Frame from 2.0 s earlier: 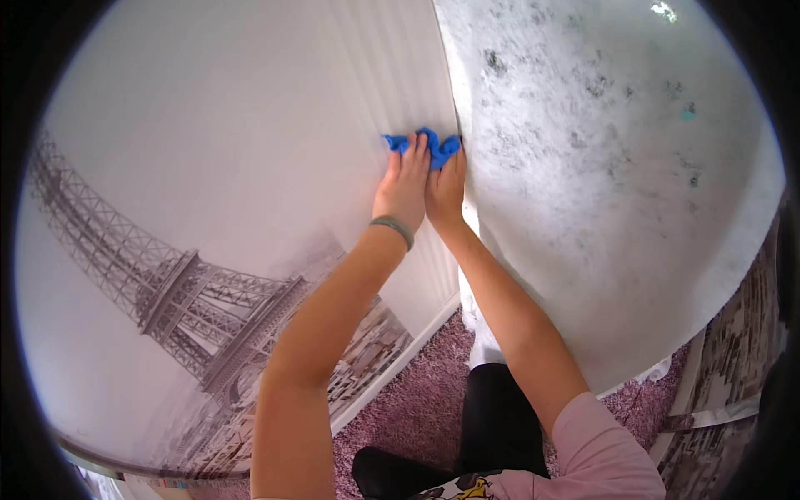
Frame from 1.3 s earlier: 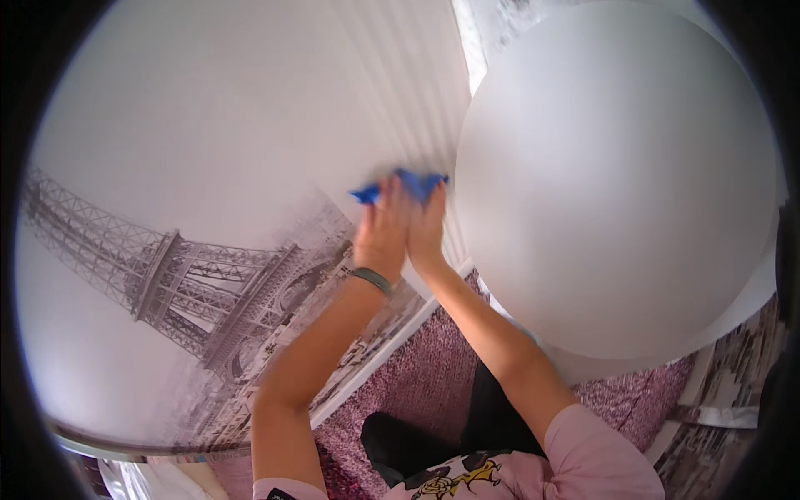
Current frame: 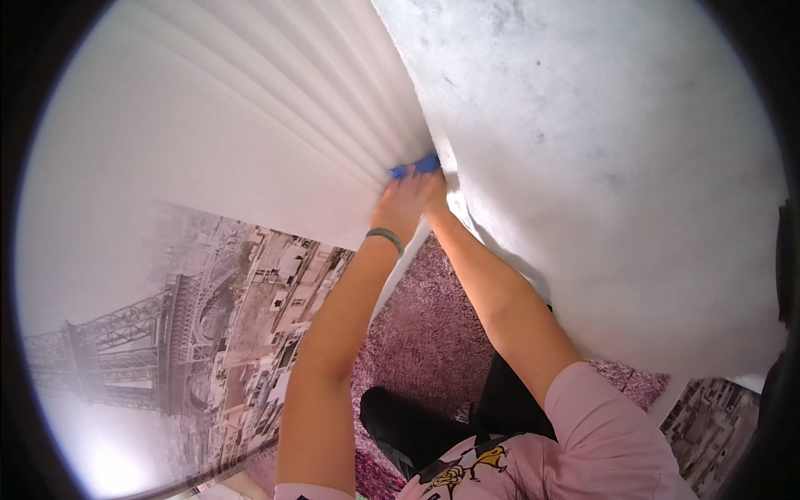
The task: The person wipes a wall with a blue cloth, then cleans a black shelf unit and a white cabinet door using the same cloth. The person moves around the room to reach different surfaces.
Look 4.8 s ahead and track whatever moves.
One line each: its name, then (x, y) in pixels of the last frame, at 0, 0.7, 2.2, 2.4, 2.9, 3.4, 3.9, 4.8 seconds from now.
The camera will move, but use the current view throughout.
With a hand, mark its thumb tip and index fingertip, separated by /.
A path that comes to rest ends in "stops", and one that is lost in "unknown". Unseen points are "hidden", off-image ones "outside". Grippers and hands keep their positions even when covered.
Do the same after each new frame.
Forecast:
blue cleaning cloth: (416, 166) (410, 227) (311, 218) (296, 215) (262, 229) (205, 262) (124, 287) (187, 337)
left hand: (413, 205)/(428, 172) (408, 267)/(412, 239) (343, 257)/(315, 238) (324, 259)/(303, 236) (295, 256)/(261, 242) (216, 310)/(186, 275) (164, 313)/(128, 297) (215, 351)/(193, 344)
right hand: (412, 176)/(418, 175) (420, 228)/(428, 214) (320, 209)/(320, 193) (304, 210)/(303, 181) (280, 238)/(279, 213) (240, 247)/(217, 241) (143, 256)/(121, 261) (209, 333)/(203, 333)

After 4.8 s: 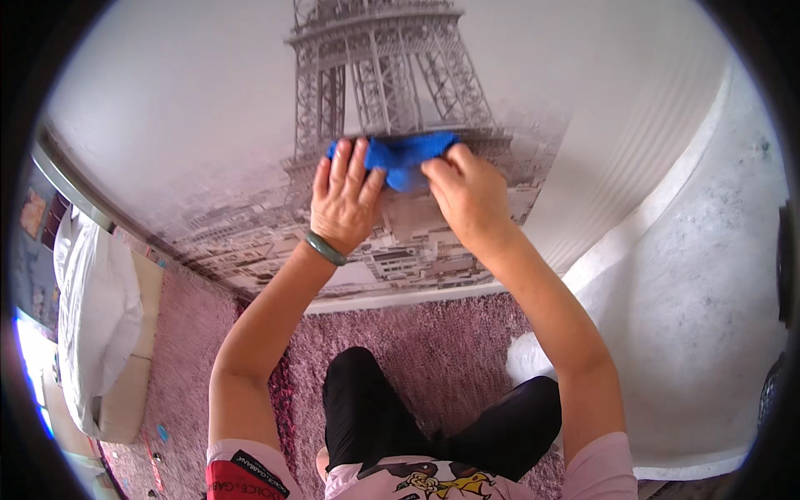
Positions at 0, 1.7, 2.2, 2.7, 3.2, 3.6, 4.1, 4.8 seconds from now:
blue cleaning cloth: (394, 154) (531, 289) (496, 295) (413, 299) (379, 300) (337, 301) (303, 292) (226, 246)
left hand: (377, 187)/(382, 162) (487, 309)/(487, 302) (482, 303)/(490, 303) (387, 298)/(392, 299) (369, 308)/(377, 306) (325, 308)/(329, 304) (291, 300)/(292, 298) (238, 259)/(212, 249)
right hand: (432, 177)/(432, 171) (546, 285)/(548, 283) (502, 292)/(501, 286) (420, 298)/(420, 296) (386, 301)/(383, 301) (344, 301)/(341, 303) (313, 293)/(312, 295) (240, 246)/(237, 241)

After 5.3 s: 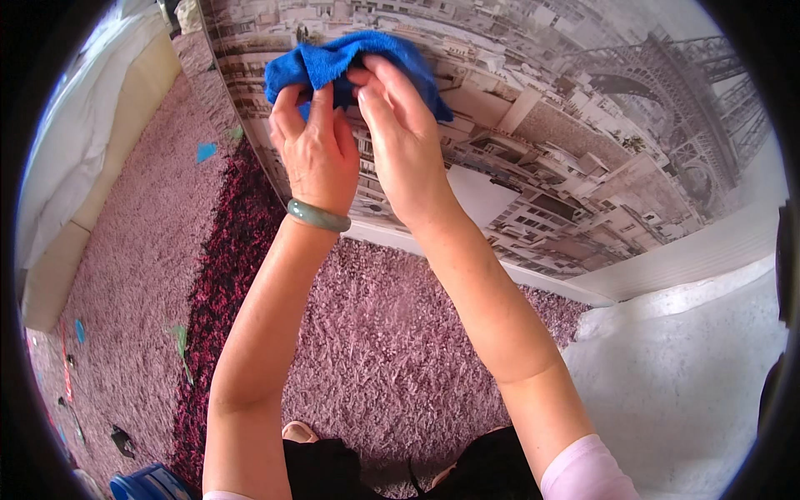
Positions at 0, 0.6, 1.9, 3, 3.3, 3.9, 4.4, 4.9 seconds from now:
blue cleaning cloth: (352, 65) (401, 114) (428, 228) (450, 184) (532, 151) hidden hidden hidden
left hand: (341, 112)/(329, 73) (404, 162)/(417, 118) (421, 255)/(435, 234) (450, 188)/(454, 139) (510, 173)/(531, 120) unknown
right hand: (366, 90)/(362, 61) (472, 137)/(464, 110) (451, 264)/(458, 236) (467, 210)/(467, 193) (565, 168)/(559, 160) unknown

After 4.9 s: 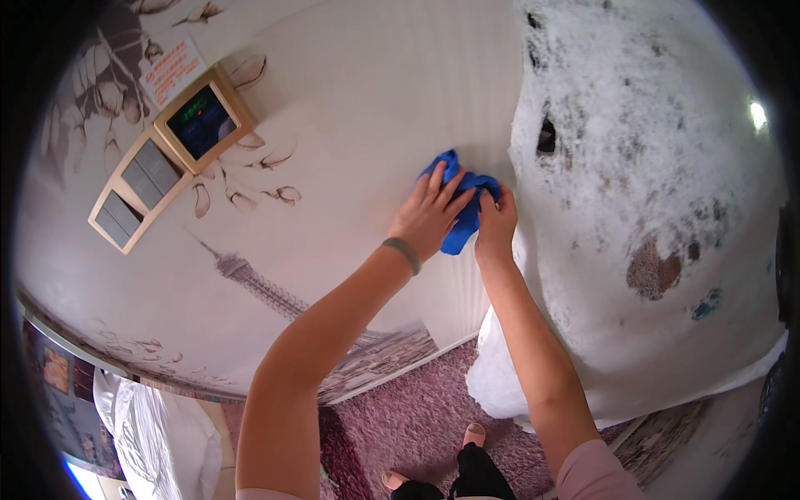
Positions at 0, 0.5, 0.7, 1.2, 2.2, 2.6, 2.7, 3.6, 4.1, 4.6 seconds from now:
blue cleaning cloth: (461, 197) (468, 163) (456, 130) (472, 103) (137, 306) (131, 339) (143, 343) (206, 273) (371, 172) (388, 43)
left hand: (452, 220)/(463, 191) (460, 181)/(480, 148) (446, 153)/(468, 114) (464, 130)/(480, 88) (162, 312)/(135, 296) (153, 339)/(131, 335) (167, 345)/(145, 341) (231, 287)/(203, 267) (370, 197)/(372, 161) (387, 79)/(386, 31)
right hand: (481, 193)/(483, 181) (475, 174)/(491, 154) (464, 147)/(484, 124) (481, 110)/(494, 89) (145, 316)/(121, 307) (141, 348)/(122, 342) (154, 353)/(136, 348) (220, 287)/(196, 275) (394, 195)/(384, 159) (399, 71)/(403, 34)

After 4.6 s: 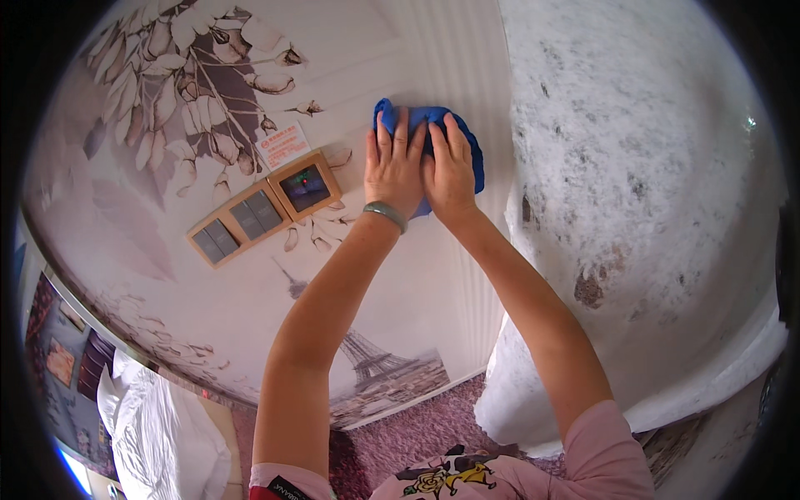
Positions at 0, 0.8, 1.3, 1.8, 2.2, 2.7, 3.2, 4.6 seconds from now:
blue cleaning cloth: (425, 137) (466, 119) (458, 131) (400, 177) (354, 227) (257, 272) (191, 255) (220, 243)
left hand: (423, 164)/(424, 128) (460, 146)/(466, 112) (445, 157)/(451, 121) (392, 206)/(386, 169) (339, 262)/(336, 229) (262, 300)/(249, 274) (201, 264)/(172, 244) (225, 270)/(201, 249)
right hand: (432, 159)/(436, 133) (471, 138)/(479, 114) (454, 146)/(463, 121) (399, 187)/(396, 161) (349, 249)/(343, 223) (261, 287)/(248, 270) (210, 273)/(195, 254) (224, 281)/(208, 263)

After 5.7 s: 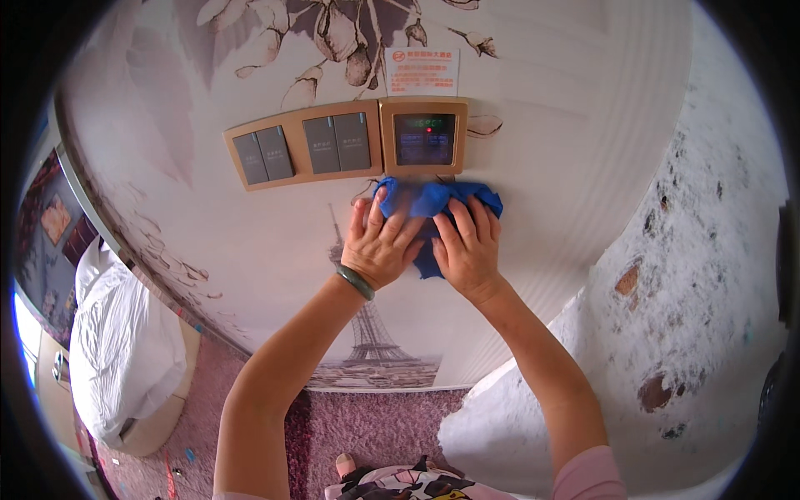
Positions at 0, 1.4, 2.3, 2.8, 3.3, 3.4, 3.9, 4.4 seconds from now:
blue cleaning cloth: (434, 205) (414, 328) outside hidden hidden hidden hidden hidden
left hand: (417, 240)/(418, 213) (394, 333)/(402, 328) outside unknown
right hand: (441, 234)/(436, 213) (410, 344)/(415, 335) outside unknown

